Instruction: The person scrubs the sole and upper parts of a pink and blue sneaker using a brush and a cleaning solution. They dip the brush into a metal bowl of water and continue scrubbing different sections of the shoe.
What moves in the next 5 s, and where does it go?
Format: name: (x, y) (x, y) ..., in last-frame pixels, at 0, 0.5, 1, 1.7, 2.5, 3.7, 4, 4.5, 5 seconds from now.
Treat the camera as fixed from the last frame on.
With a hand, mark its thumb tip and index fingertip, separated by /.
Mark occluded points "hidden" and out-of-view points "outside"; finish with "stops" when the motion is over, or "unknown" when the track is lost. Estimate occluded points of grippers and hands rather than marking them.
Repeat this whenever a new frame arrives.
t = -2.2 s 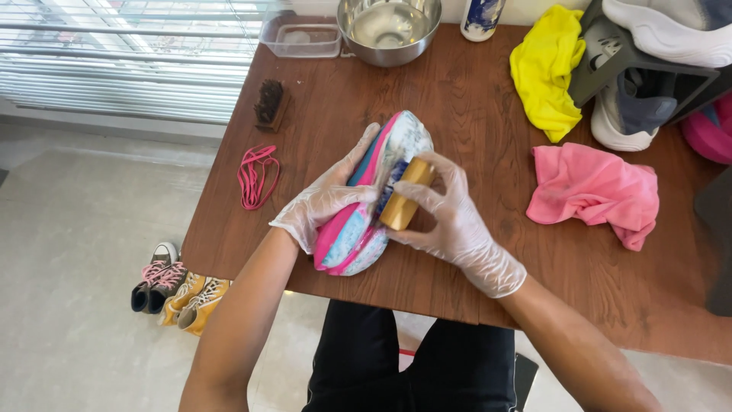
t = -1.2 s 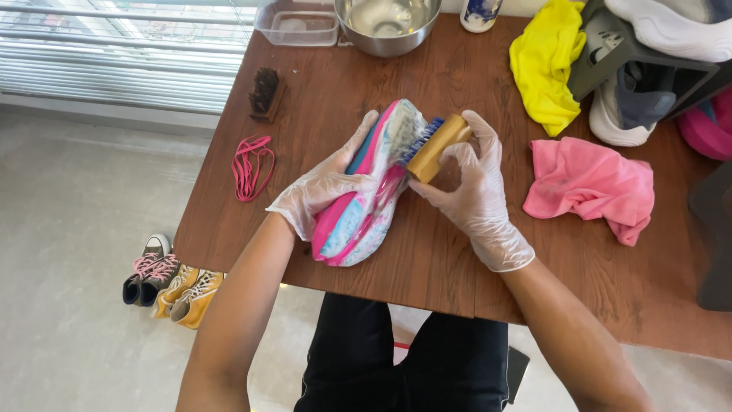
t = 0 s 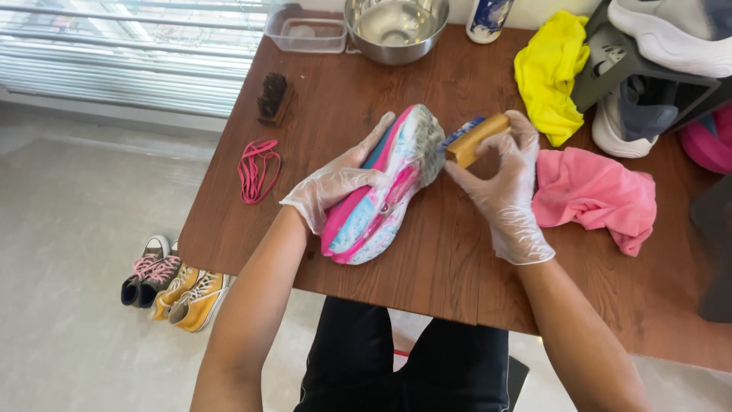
pink and blue sneaker: hidden (379, 186) (388, 177) (393, 173) (395, 174) (392, 174) (390, 174) (389, 170) (391, 163)
wooden brush with blue bristles: (474, 140) (438, 160) (442, 155) (420, 215) (410, 205) (399, 256) (404, 237) (374, 238) (397, 209)
right hand: (446, 167)/(482, 154) (416, 189)/(446, 177) (418, 187)/(450, 182) (404, 247)/(436, 243) (389, 236)/(424, 224) (391, 298)/(415, 281) (387, 273)/(417, 260) (360, 266)/(383, 264) (382, 252)/(408, 230)

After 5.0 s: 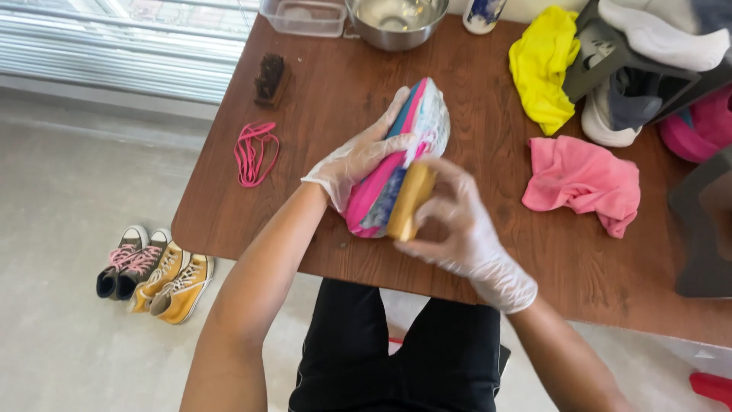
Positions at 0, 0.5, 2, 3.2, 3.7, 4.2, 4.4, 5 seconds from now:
pink and blue sneaker: (399, 156) (401, 170) (403, 175) (391, 172) (384, 170) (383, 170) (388, 173) (391, 175)
wooden brush with blue bristles: (406, 200) (481, 108) (489, 131) (472, 152) (481, 134) (462, 152) (471, 136) (475, 126)
left hand: (426, 149)/(415, 96) (419, 138)/(417, 101) (414, 192)/(424, 124) (401, 162)/(409, 113) (381, 146)/(390, 108) (387, 151)/(397, 113) (393, 158)/(403, 115) (394, 166)/(406, 116)
right hand: (391, 242)/(417, 221) (455, 149)/(489, 134) (469, 158)/(506, 119) (455, 179)/(481, 121) (463, 148)/(496, 114) (455, 173)/(482, 142) (458, 151)/(488, 135) (464, 136)/(488, 139)

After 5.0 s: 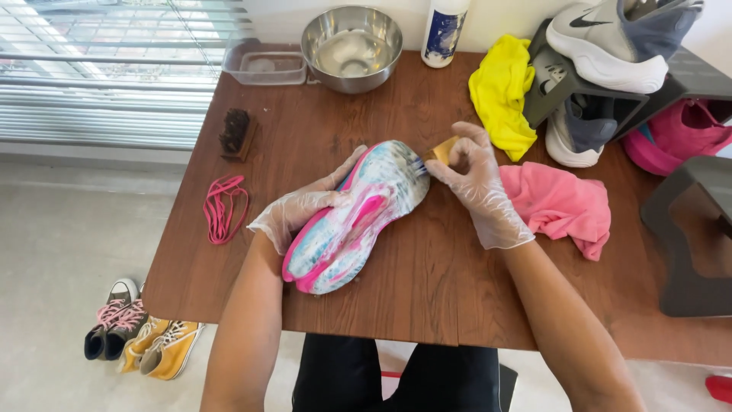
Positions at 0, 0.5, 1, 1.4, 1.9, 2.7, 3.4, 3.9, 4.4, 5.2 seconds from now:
wooden brush with blue bristles: (439, 154) (437, 151) (421, 163) (414, 159) (427, 152) (445, 159) (434, 153) (433, 162) (424, 173) (413, 196)
left hand: (354, 211)/(366, 155) (355, 215)/(372, 158) (357, 224)/(376, 164) (363, 231)/(381, 166) (363, 230)/(380, 164) (361, 226)/(378, 159) (358, 229)/(376, 162) (356, 220)/(373, 158) (355, 223)/(370, 161) (359, 227)/(376, 166)
right hand: (430, 165)/(454, 166) (425, 158)/(454, 162) (411, 179)/(441, 167) (398, 174)/(428, 165) (415, 156)/(441, 153) (432, 168)/(457, 159) (419, 172)/(444, 159) (419, 170)/(442, 152) (417, 184)/(439, 158) (396, 221)/(412, 180)

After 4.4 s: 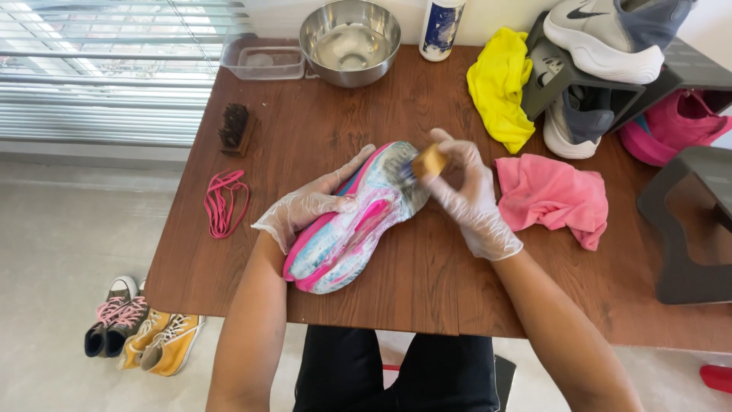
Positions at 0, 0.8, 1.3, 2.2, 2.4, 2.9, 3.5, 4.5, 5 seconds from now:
wooden brush with blue bristles: (424, 164) (413, 187) (409, 184) (404, 179) (392, 190) (402, 179) (395, 188) (423, 157) (400, 163)
left hand: (356, 213)/(371, 152) (360, 216)/(376, 157) (357, 212)/(370, 153) (362, 211)/(374, 155) (363, 214)/(373, 155) (364, 210)/(375, 152) (361, 199)/(374, 149) (363, 194)/(369, 144) (357, 169)/(369, 141)
right hand: (417, 174)/(439, 149) (396, 212)/(412, 170) (394, 225)/(403, 182) (381, 213)/(393, 180) (375, 224)/(374, 202) (385, 217)/(386, 189) (377, 225)/(383, 188) (403, 182)/(423, 150) (385, 195)/(414, 169)

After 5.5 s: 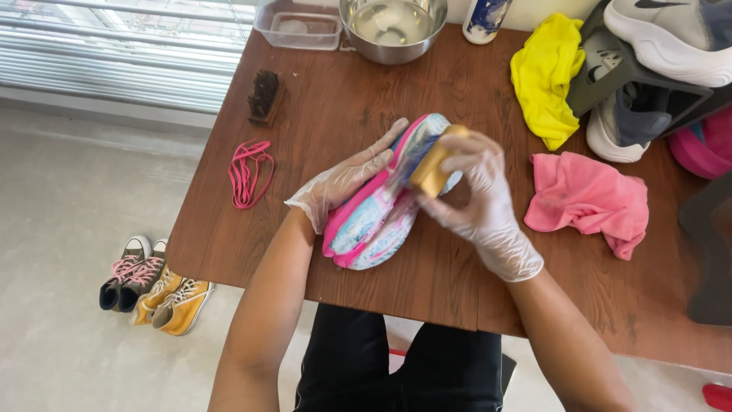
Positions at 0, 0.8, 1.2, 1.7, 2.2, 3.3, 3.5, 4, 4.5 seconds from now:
pink and blue sneaker: (387, 193) (388, 201) (388, 200) (390, 201) (393, 204) (398, 208) stops
wooden brush with blue bristles: (435, 160) (456, 152) (451, 156) (459, 156) (475, 163) (485, 154) (478, 151) (402, 18) (405, 8)
left hand: (395, 155)/(408, 124) (400, 175)/(418, 140) (396, 166)/(418, 138) (399, 171)/(419, 138) (401, 174)/(419, 139) (464, 182)/(463, 119) (454, 177)/(453, 130) (405, 6)/outside (403, 30)/(404, 5)
right hand: (416, 197)/(444, 167) (438, 182)/(477, 145) (432, 191)/(467, 154) (441, 185)/(470, 148) (524, 159)/(497, 124) (552, 163)/(505, 120) (552, 161)/(496, 118) (567, 150)/(550, 112) (525, 145)/(533, 114)

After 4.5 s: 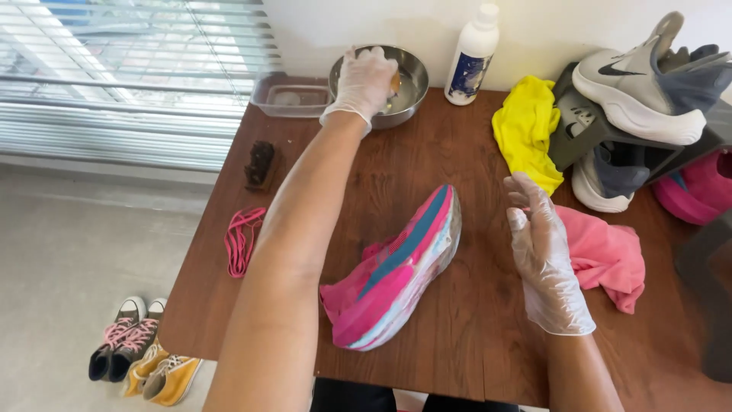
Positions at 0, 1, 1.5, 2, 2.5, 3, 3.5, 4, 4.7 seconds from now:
wooden brush with blue bristles: (390, 82) (323, 107) (307, 162) (305, 158) (304, 167) stops
pink cloth: (599, 255) (599, 255) (599, 255) (599, 255) (599, 255) (580, 268) (636, 275) (616, 296) (619, 281)
left hand: (390, 99)/(389, 77) (326, 131)/(307, 123) (319, 185)/(293, 175) (313, 178)/(284, 154) (320, 204)/(314, 183) (380, 259)/(376, 258) (389, 278)/(361, 300) (376, 286)/(390, 269) (368, 226)/(349, 230)
right hand: (513, 209)/(517, 178) (502, 214)/(496, 190) (505, 232)/(494, 212) (540, 267)/(531, 249) (653, 265)/(657, 246) (598, 264)/(610, 265) (672, 284)/(672, 265) (645, 288)/(646, 273) (666, 268)/(708, 256)

